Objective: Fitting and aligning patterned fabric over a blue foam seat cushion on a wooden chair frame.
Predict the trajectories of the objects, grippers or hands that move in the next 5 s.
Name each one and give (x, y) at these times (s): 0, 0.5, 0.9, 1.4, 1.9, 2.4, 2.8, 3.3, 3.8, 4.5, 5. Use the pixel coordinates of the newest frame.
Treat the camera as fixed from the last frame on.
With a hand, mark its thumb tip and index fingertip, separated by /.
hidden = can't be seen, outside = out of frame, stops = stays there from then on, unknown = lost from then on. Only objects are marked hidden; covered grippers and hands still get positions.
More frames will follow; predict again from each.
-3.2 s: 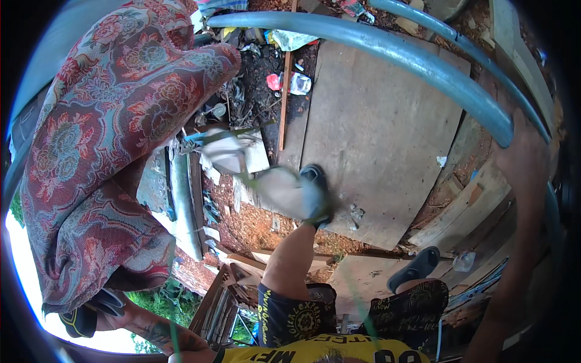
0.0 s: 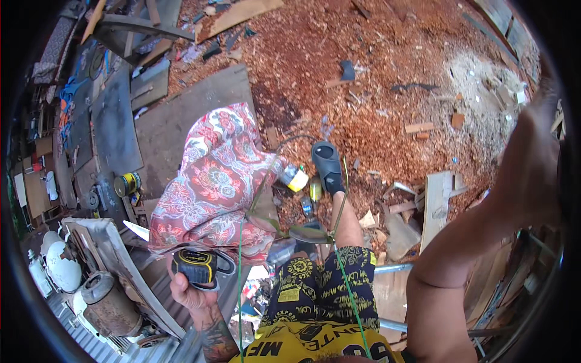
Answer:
red floral fabric panel: (218, 186) (163, 119) (177, 101) (151, 111) (168, 85) (175, 51) (197, 62) (128, 108) (83, 121) (70, 128) (64, 113)
grey-handled scissors: (182, 252) (148, 210) (155, 197) (160, 160) (200, 94) (206, 37) (212, 56) (109, 108) (78, 135) (67, 137) (62, 122)
black and yellow tape measure: (197, 267) (169, 206) (161, 178) (177, 134) (189, 97) (192, 47) (205, 64) (121, 125) (79, 133) (68, 134) (62, 119)
left hand: (173, 277)/(175, 242) (145, 214)/(151, 185) (133, 191)/(144, 184) (163, 139)/(167, 142) (167, 105)/(174, 99) (175, 58)/(181, 63) (194, 71)/(201, 81) (113, 134)/(120, 134) (74, 140)/(78, 138) (64, 138)/(68, 136) (60, 121)/(63, 120)

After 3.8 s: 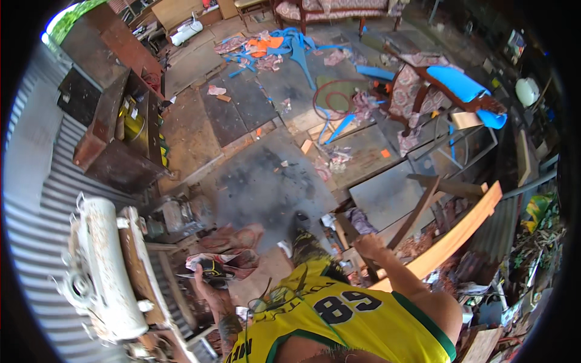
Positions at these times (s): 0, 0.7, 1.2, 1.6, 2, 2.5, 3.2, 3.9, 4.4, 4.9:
red floral fabric panel: (231, 250) (215, 119) (246, 48) (278, 30) (293, 22) (328, 8) (338, 13) (348, 23) (362, 10) (382, 10)
grey-handled scissors: (209, 277) (195, 123) (227, 55) (260, 31) (279, 21) (314, 6) (327, 7) (326, 9) outside outside
black and yellow tape measure: (212, 269) (202, 118) (232, 54) (265, 30) (285, 23) (314, 7) (325, 9) (327, 10) outside outside
left hand: (197, 266)/(203, 259) (194, 111)/(201, 112) (228, 47)/(233, 51) (263, 27)/(264, 30) (283, 17)/(283, 22) (315, 3)/(321, 9) (326, 5)/(332, 12) (330, 5)/(331, 10) outside outside
right hand: (353, 240)/(358, 238) outside outside outside outside (334, 9)/(334, 12) (345, 15)/(343, 17) (357, 44)/(358, 48) (372, 40)/(372, 42) (395, 56)/(390, 66)

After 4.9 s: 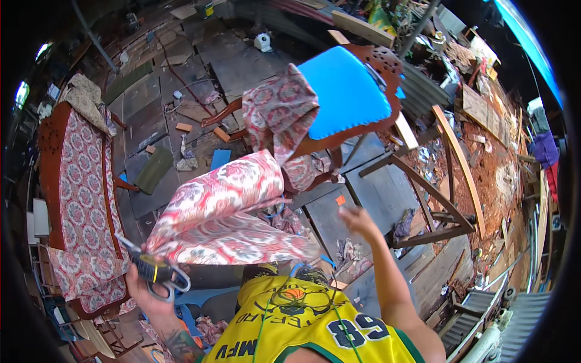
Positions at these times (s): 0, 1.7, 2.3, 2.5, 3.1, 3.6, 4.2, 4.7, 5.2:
red floral fabric panel: (227, 209) (170, 307) (152, 281) (140, 253) (125, 152) (153, 111) (163, 128) (158, 142) (163, 140)
red floral fabric offcut: (280, 111) (81, 51) (68, 235) (68, 239) (68, 239) hidden hidden hidden hidden
grey-handled scissors: (156, 272) (158, 341) (129, 293) (122, 277) (93, 166) (89, 99) (116, 98) (117, 117) (126, 91)
black and yellow tape measure: (154, 270) (164, 335) (142, 301) (125, 270) (97, 159) (88, 90) (120, 93) (123, 111) (132, 87)
left hand: (131, 266)/(142, 245) (157, 332)/(158, 327) (134, 295)/(137, 293) (118, 266)/(122, 265) (86, 151)/(94, 152) (77, 82)/(94, 83) (119, 82)/(123, 87) (125, 101)/(126, 108) (134, 75)/(138, 85)
right hand: (339, 210)/(343, 218) (60, 140)/(48, 133) (82, 262)/(74, 250) (143, 233)/(144, 226) (193, 208)/(198, 211) (205, 144)/(187, 149) (197, 147)/(196, 150) (179, 173)/(178, 175) (171, 154)/(174, 158)

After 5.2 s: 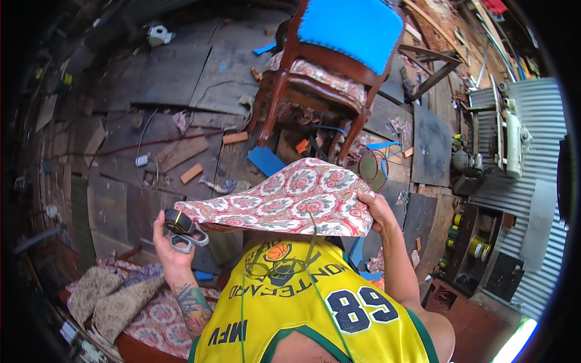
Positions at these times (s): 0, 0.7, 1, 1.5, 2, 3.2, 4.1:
red floral fabric panel: (290, 201) (316, 46) (354, 3) (340, 37) (338, 35) (347, 30) (355, 11)
grey-handled scissors: (183, 236) outside outside (254, 86) (233, 126) (282, 32) (210, 74)
black and yellow tape measure: (179, 221) outside outside (256, 77) (243, 131) (291, 37) (222, 83)
left hand: (159, 210)/(176, 210) outside outside (250, 66)/(251, 72) (242, 117)/(240, 120) (296, 30)/(288, 31) (204, 73)/(222, 74)
right hand: (359, 193)/(353, 193) (435, 40)/(427, 40) (459, 39)/(450, 32) (388, 86)/(397, 92) (351, 83)/(360, 83) (349, 131)/(349, 132) (360, 51)/(359, 52)

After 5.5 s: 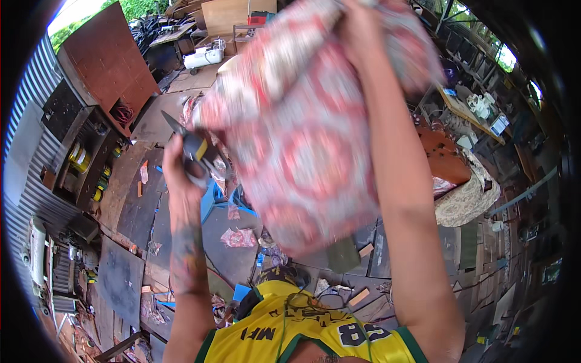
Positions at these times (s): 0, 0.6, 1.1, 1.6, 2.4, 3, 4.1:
red floral fabric piece: (304, 136) (237, 116) (274, 125) hidden hidden hidden hidden
grey-handled scissors: (191, 150) (200, 202) (227, 166) (375, 276) (332, 282) (316, 301) (329, 293)
black and yellow tape measure: (200, 148) (212, 201) (251, 189) (381, 301) (270, 320) (275, 324) (285, 329)
left hand: (175, 136)/(190, 127) (192, 200)/(199, 184) (207, 210)/(229, 149) (377, 284)/(376, 284) (323, 282)/(329, 279) (317, 293)/(320, 297) (329, 291)/(334, 292)
right hand: outside (256, 133)/(250, 123) (265, 213)/(253, 198) (369, 299)/(376, 294) (268, 314)/(263, 306) (277, 318)/(269, 315) (285, 293)/(279, 288)

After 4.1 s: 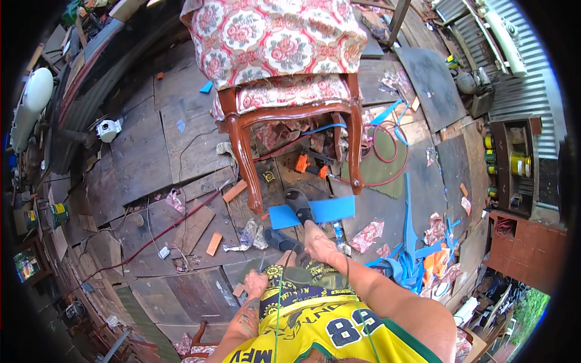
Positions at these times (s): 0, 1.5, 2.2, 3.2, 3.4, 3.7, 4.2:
grey-handled scissors: (260, 270) (263, 197) (282, 202) (268, 179) stops
left hand: (262, 274)/(255, 271) (268, 207)/(257, 206) (287, 208)/(277, 212) (289, 204)/(283, 201) (297, 203)/(293, 200) (277, 197)/(273, 196) (339, 161)/(322, 153)
right hand: (309, 250)/(315, 248) (381, 246)/(379, 249) (367, 254)/(366, 256) (334, 237)/(348, 228) (364, 219)/(369, 215) (401, 255)/(397, 261) (438, 247)/(433, 250)

